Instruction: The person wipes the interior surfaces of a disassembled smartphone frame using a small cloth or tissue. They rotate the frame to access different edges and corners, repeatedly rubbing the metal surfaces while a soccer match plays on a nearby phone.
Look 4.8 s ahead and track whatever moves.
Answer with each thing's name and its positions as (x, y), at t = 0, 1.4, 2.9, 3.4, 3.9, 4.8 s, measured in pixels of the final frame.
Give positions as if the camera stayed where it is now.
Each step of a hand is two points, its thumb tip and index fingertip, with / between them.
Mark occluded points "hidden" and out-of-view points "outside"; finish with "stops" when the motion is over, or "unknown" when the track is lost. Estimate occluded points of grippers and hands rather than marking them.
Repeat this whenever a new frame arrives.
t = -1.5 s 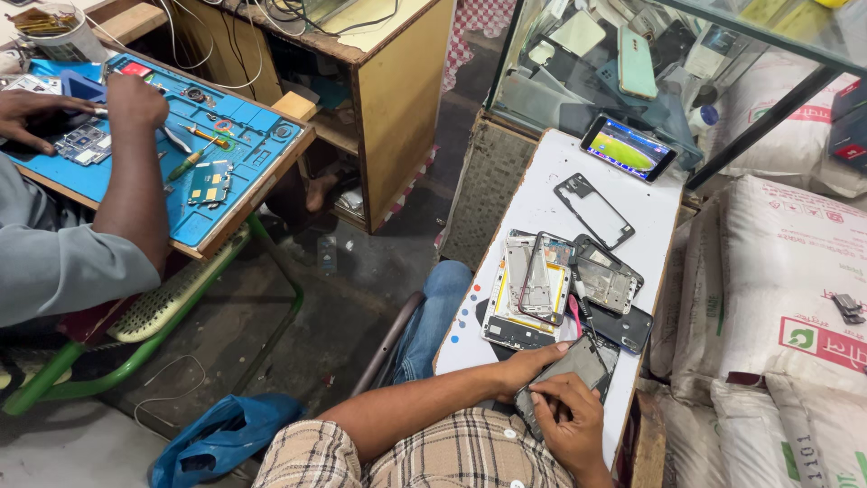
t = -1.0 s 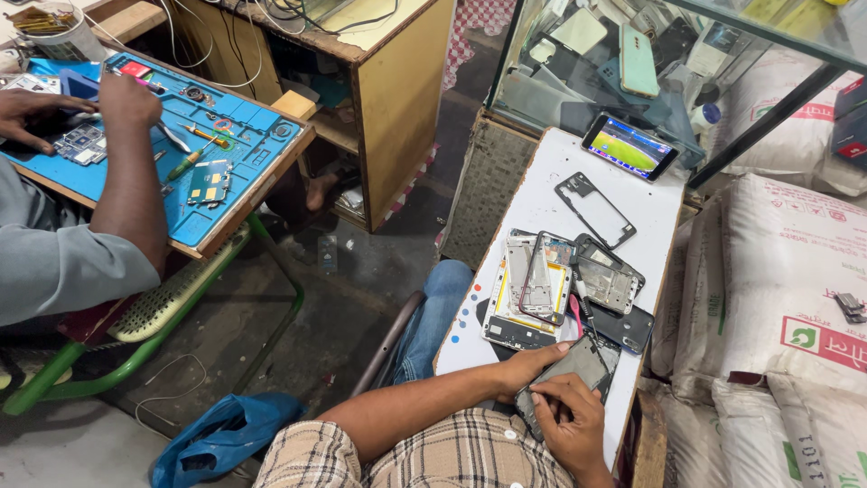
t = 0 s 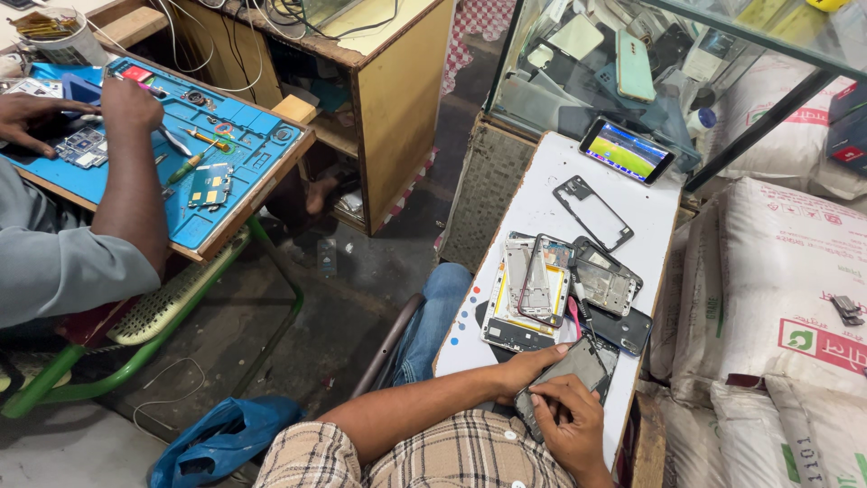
right hand: (536, 398)/(534, 390) (540, 394)/(542, 386) (563, 383)/(569, 377) stops

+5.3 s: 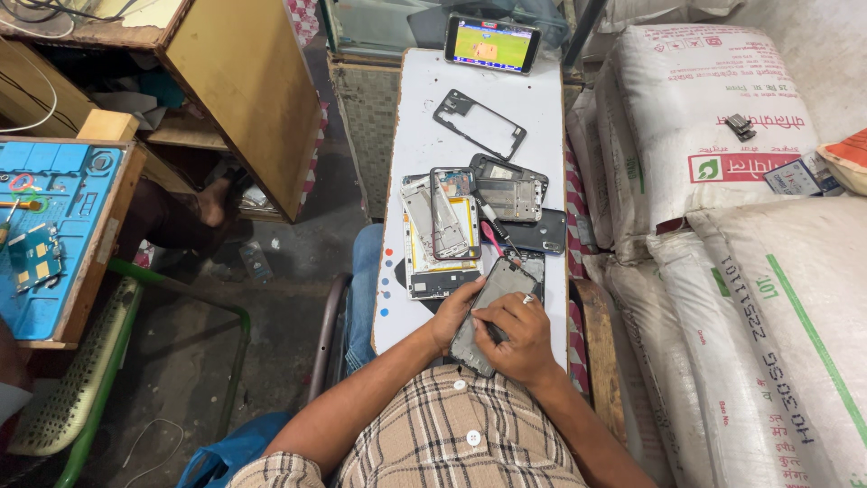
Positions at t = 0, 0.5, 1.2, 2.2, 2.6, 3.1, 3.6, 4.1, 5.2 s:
right hand: (478, 322)/(478, 316) (470, 334)/(470, 327) (468, 335)/(470, 328) (469, 333)/(471, 327) (469, 333)/(471, 327) (470, 332)/(471, 326) (470, 332)/(471, 326) (469, 332)/(472, 327) (485, 306)/(489, 301)

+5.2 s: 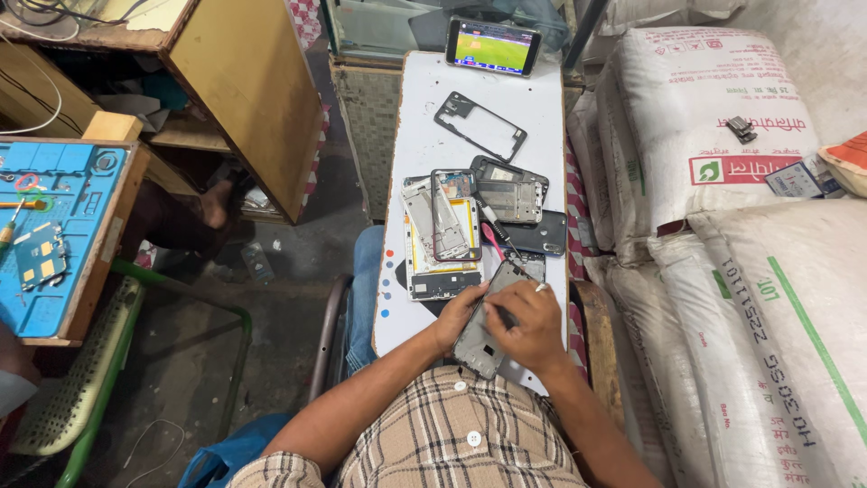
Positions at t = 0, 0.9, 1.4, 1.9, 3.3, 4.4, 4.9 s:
left hand: (483, 282)/(507, 299) (483, 282)/(519, 303) (484, 282)/(520, 304) (485, 280)/(517, 294) (483, 275)/(515, 271) stops
right hand: (487, 307)/(492, 301) (514, 281)/(515, 269) (517, 278)/(519, 269) (496, 304)/(499, 297) (480, 331)/(483, 327) (458, 364)/(460, 356) (466, 356)/(466, 349)

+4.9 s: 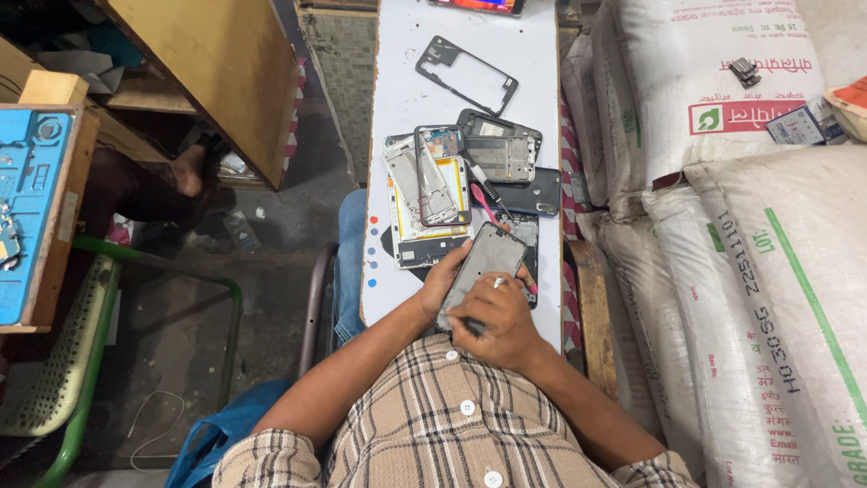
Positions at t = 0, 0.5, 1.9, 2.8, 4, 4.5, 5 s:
grey metal smartphone frame: (482, 278) (485, 279) (485, 281) (482, 291) (511, 303) (511, 302) (501, 295)
left hand: (469, 241)/(506, 236) (470, 242)/(503, 251) (473, 238)/(506, 249) (467, 250)/(506, 265) (491, 276)/(514, 237) (470, 244)/(512, 238) (464, 237)/(502, 231)
right hand: (454, 321)/(454, 314) (461, 308)/(461, 301) (458, 304)/(462, 296) (497, 234)/(502, 229) (508, 253)/(510, 243) (504, 248)/(506, 238) (496, 245)/(499, 233)

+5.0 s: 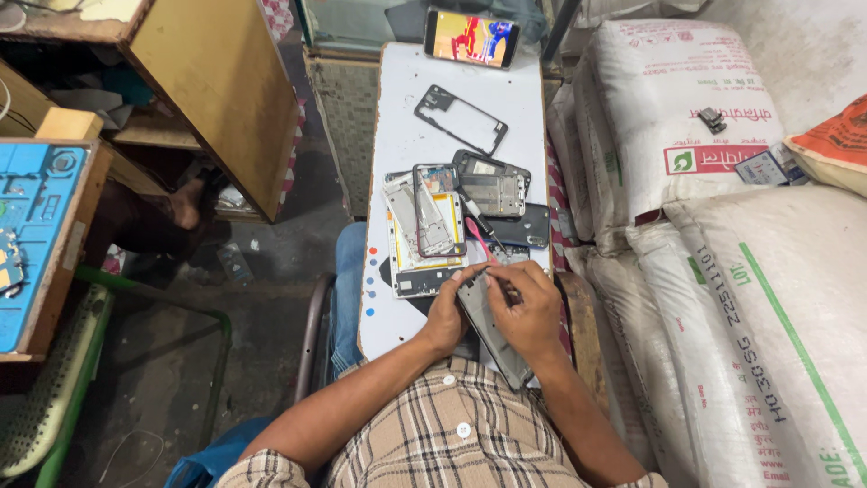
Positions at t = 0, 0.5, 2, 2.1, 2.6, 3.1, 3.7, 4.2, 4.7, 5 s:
grey metal smartphone frame: (494, 328) (492, 324) (488, 327) (489, 325) (489, 325) (489, 325) (492, 323) (489, 314) (519, 344) (535, 354)
left hand: (459, 271)/(495, 266) (454, 273)/(490, 266) (454, 274)/(495, 268) (455, 277)/(493, 269) (455, 277)/(493, 269) (457, 278)/(493, 270) (454, 276)/(487, 267) (444, 278)/(475, 263) (501, 297)/(538, 320) (518, 310)/(560, 336)
right hand: (489, 280)/(492, 268) (487, 282)/(490, 271) (480, 290)/(486, 283) (488, 281)/(493, 276) (490, 278)/(497, 276) (492, 281)/(497, 279) (507, 282)/(510, 277) (528, 296)/(528, 290) (560, 308)/(562, 302) (567, 309)/(569, 305)

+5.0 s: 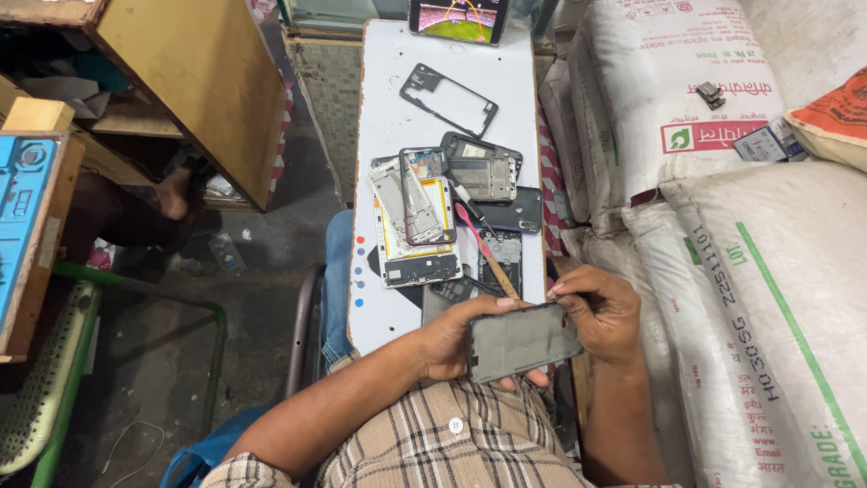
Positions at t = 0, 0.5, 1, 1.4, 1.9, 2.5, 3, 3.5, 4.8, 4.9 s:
grey metal smartphone frame: (524, 340) (499, 303) (505, 308) (504, 306) (494, 296) (495, 301) (496, 296) (497, 297) (497, 306) (494, 306)
left hand: (507, 296)/(550, 321) (469, 275)/(507, 291) (468, 280)/(506, 298) (471, 281)/(504, 300) (462, 280)/(500, 288) (467, 286)/(511, 276) (463, 283)/(501, 271) (471, 278)/(502, 285) (475, 286)/(510, 278) (476, 281)/(506, 274)
right hand: (556, 294)/(559, 290) (507, 295)/(508, 284) (463, 315)/(463, 303) (463, 316)/(465, 305) (489, 287)/(493, 281) (534, 252)/(540, 247) (502, 279)/(507, 271) (502, 280)/(506, 275) (533, 247)/(537, 244) (506, 266)/(511, 264)

